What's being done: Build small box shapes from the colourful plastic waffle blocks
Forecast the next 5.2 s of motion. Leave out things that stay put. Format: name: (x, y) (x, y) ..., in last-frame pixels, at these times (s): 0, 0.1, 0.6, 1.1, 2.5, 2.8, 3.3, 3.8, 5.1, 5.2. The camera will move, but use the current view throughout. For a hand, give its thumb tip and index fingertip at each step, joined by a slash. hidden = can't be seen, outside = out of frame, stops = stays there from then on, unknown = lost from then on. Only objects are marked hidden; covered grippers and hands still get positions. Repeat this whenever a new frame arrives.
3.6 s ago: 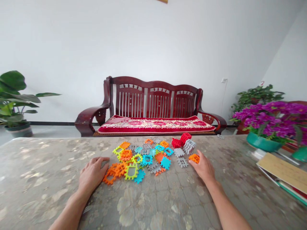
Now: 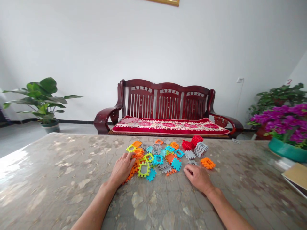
orange open-frame waffle block: hidden hidden hidden (132, 162) (158, 172) (163, 180) (173, 172) (212, 161) (207, 161) (207, 161)
left hand: (134, 159)/(135, 156) (133, 158)/(134, 159) (133, 162)/(133, 163) (132, 161)/(135, 160) (155, 167)/(154, 163) (158, 173)/(157, 166) (155, 164)/(153, 158) (115, 155)/(114, 149) (120, 157)/(121, 154) (120, 157)/(122, 154)
right hand: (186, 169)/(186, 173) (186, 169)/(186, 173) (186, 169)/(185, 173) (186, 169)/(186, 173) (185, 169)/(183, 168) (168, 189)/(163, 167) (173, 178)/(171, 163) (208, 161)/(214, 154) (204, 163)/(211, 156) (204, 163)/(211, 156)

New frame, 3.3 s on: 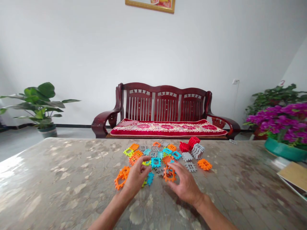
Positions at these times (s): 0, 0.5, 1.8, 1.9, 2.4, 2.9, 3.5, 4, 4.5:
orange open-frame waffle block: (169, 174) (208, 162) (204, 162) stops
orange open-frame waffle block: (120, 181) (120, 181) (120, 181) (120, 181) (120, 181) (120, 181) (120, 181) (122, 180) (125, 177)
left hand: (151, 167)/(150, 161) (112, 158)/(112, 153) (117, 161)/(119, 158) (117, 161)/(119, 158) (119, 162)/(123, 160) (121, 162)/(124, 161) (127, 167)/(128, 165) (121, 178)/(129, 168) (126, 172)/(128, 162)
right hand: (170, 180)/(167, 165) (205, 162)/(211, 155) (201, 164)/(208, 157) (201, 164)/(208, 157) (199, 162)/(199, 156) (188, 167)/(184, 165) (187, 169)/(182, 169) stops

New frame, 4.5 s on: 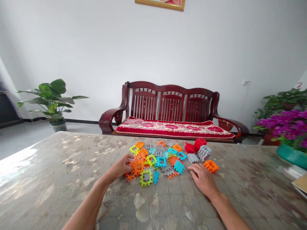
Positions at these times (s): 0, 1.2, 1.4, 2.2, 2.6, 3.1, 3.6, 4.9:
orange open-frame waffle block: (131, 174) (163, 187) (163, 187) (164, 182) (179, 181) (189, 173) (190, 176) (186, 178)
orange window waffle block: (139, 165) (154, 161) stops
left hand: (132, 169)/(134, 160) (134, 156)/(134, 151) (131, 159)/(133, 155) (133, 160)/(136, 158) stops
right hand: (193, 171)/(187, 170) (193, 171)/(187, 171) (193, 171)/(187, 171) (169, 185)/(164, 182) (180, 171)/(176, 172) (192, 168)/(188, 166) (193, 171)/(188, 170) (190, 185)/(184, 173)

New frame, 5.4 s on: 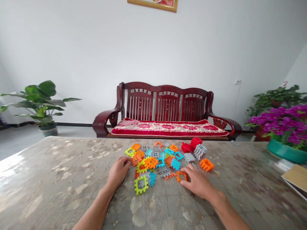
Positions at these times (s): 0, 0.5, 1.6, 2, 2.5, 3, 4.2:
orange open-frame waffle block: (182, 177) (183, 176) (210, 160) (210, 163) (207, 163) stops
right hand: (184, 182)/(182, 174) (185, 181)/(181, 170) (210, 160)/(213, 154) (209, 163)/(212, 156) (206, 163)/(210, 158) (206, 160)/(209, 155) (168, 175)/(160, 167)

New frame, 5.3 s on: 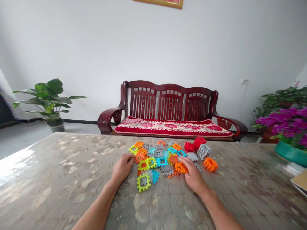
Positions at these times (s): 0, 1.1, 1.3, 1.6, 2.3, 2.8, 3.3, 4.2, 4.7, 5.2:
orange window waffle block: (181, 167) (179, 170) (179, 170) (178, 168) (177, 168) (176, 167) (190, 157) (211, 162) stops
right hand: (190, 174)/(178, 159) (183, 173)/(178, 161) (178, 174)/(177, 161) (181, 174)/(177, 161) (176, 174)/(178, 159) (176, 172)/(176, 159) (192, 163)/(191, 151) (213, 165)/(214, 153) (197, 164)/(195, 158) (178, 176)/(178, 165)

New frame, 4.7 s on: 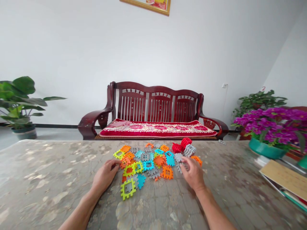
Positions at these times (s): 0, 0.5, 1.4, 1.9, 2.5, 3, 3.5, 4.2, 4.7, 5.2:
orange window waffle block: (167, 172) (167, 172) (171, 170) (180, 158) (196, 160) stops
right hand: (183, 165)/(181, 159) (166, 179)/(165, 167) (170, 174)/(172, 168) (181, 163)/(183, 154) (198, 161)/(201, 153) (196, 162)/(201, 153) (197, 163)/(202, 153) (198, 164)/(202, 155) (198, 161)/(200, 155) (163, 173)/(161, 163)

